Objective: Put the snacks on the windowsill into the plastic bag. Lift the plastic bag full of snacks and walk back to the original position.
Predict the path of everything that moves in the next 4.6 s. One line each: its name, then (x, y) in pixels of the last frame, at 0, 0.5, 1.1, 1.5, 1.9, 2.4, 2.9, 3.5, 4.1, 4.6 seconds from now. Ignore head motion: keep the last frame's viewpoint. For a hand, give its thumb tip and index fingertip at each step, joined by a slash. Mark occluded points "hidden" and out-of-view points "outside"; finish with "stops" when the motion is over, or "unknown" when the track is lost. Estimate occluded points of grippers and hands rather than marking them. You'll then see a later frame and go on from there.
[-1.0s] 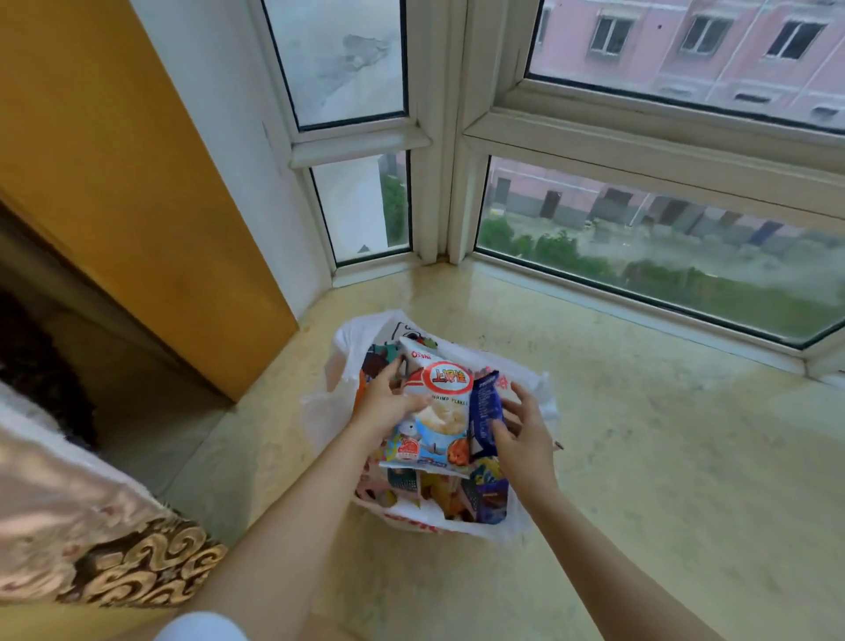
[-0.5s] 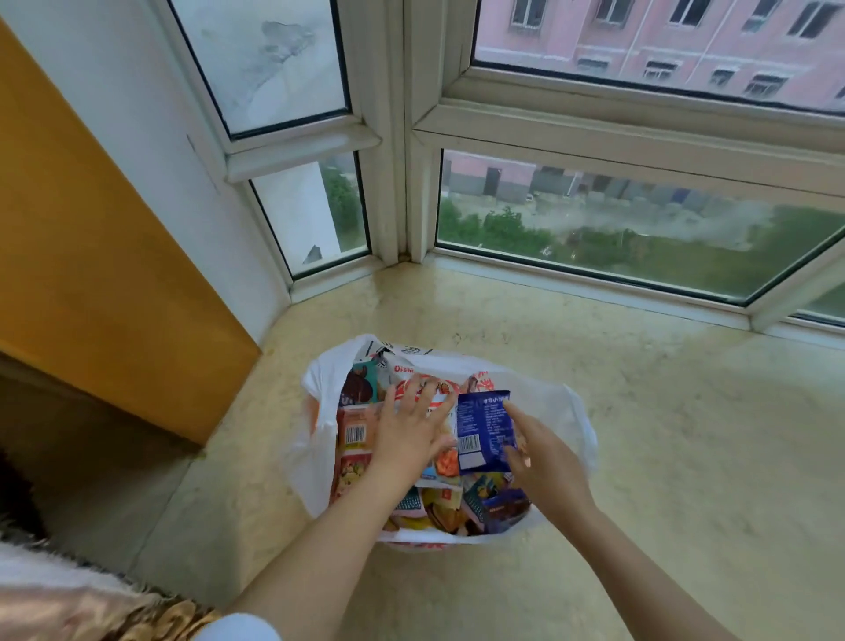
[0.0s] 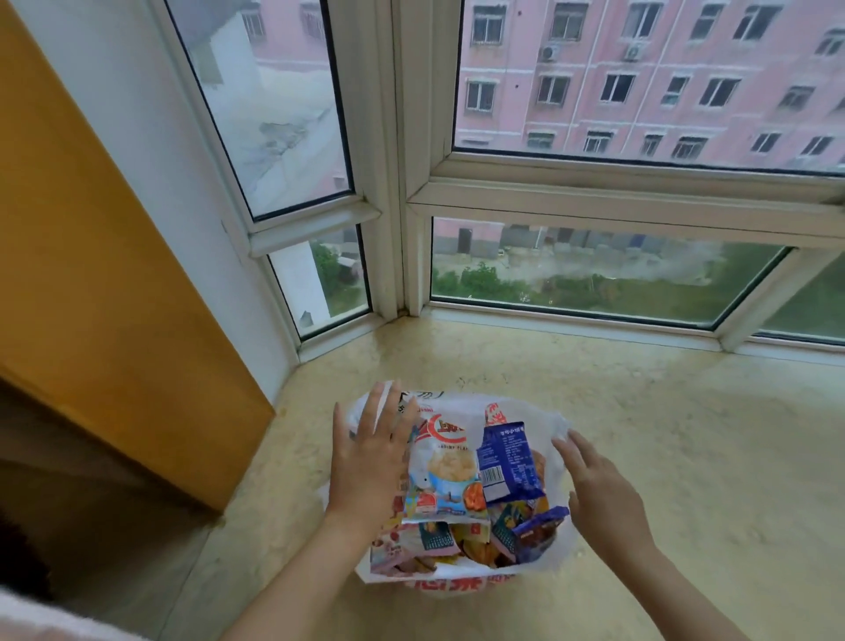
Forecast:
white plastic bag with red print: (452, 489) (448, 507) (426, 513) (426, 521) (421, 524) (409, 514) (403, 594) outside hidden hidden
white and light blue snack packet: (446, 465) (446, 465) (435, 450) (425, 465) (427, 488) (414, 456) (404, 500) outside hidden hidden
dark blue snack packet: (508, 463) (508, 463) (492, 451) (467, 468) (459, 490) (459, 470) (459, 500) outside hidden hidden
left hand: (388, 466)/(402, 395) (350, 449)/(325, 410) (403, 355)/(397, 326) (412, 392)/(425, 364) (440, 422)/(437, 385) (384, 377)/(387, 347) (342, 418)/(344, 384) outside unknown
right hand: (575, 509)/(558, 444) (560, 488)/(575, 463) (538, 386)/(531, 376) (503, 411)/(495, 396) (474, 402)/(463, 401) (482, 402)/(480, 366) (517, 412)/(515, 367) outside unknown

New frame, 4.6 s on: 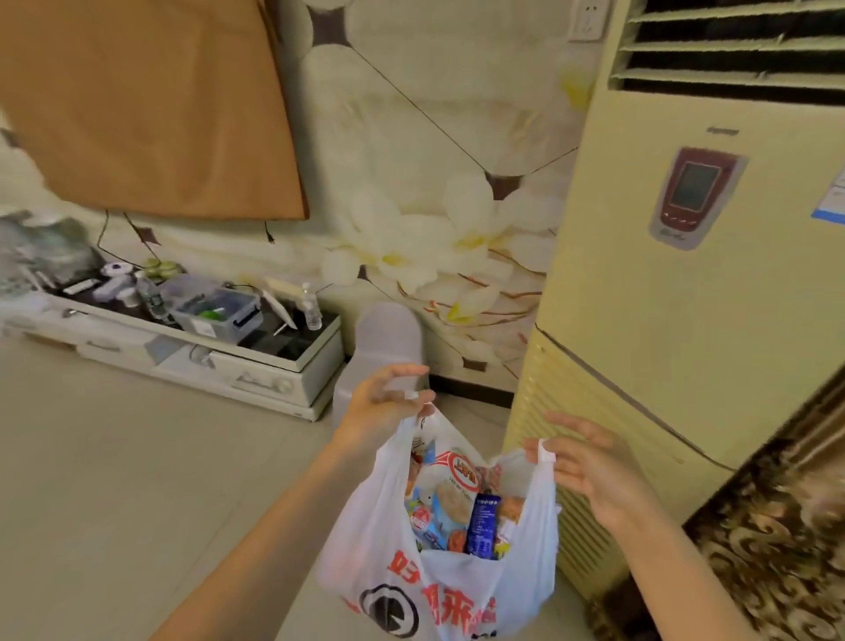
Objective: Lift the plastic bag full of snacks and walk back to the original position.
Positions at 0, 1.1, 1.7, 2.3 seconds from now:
white plastic bag with red print: (442, 542) (339, 300) (357, 287) (361, 294)
white and light blue snack packet: (446, 500) (341, 288) (358, 280) (360, 291)
dark blue snack packet: (483, 526) (355, 293) (368, 285) (371, 293)
left hand: (426, 405)/(428, 375) (329, 262)/(328, 254) (347, 267)/(347, 263) (350, 279)/(350, 276)
right hand: (539, 446)/(538, 417) (378, 274)/(383, 269) (385, 282)/(390, 281) (383, 289)/(388, 286)

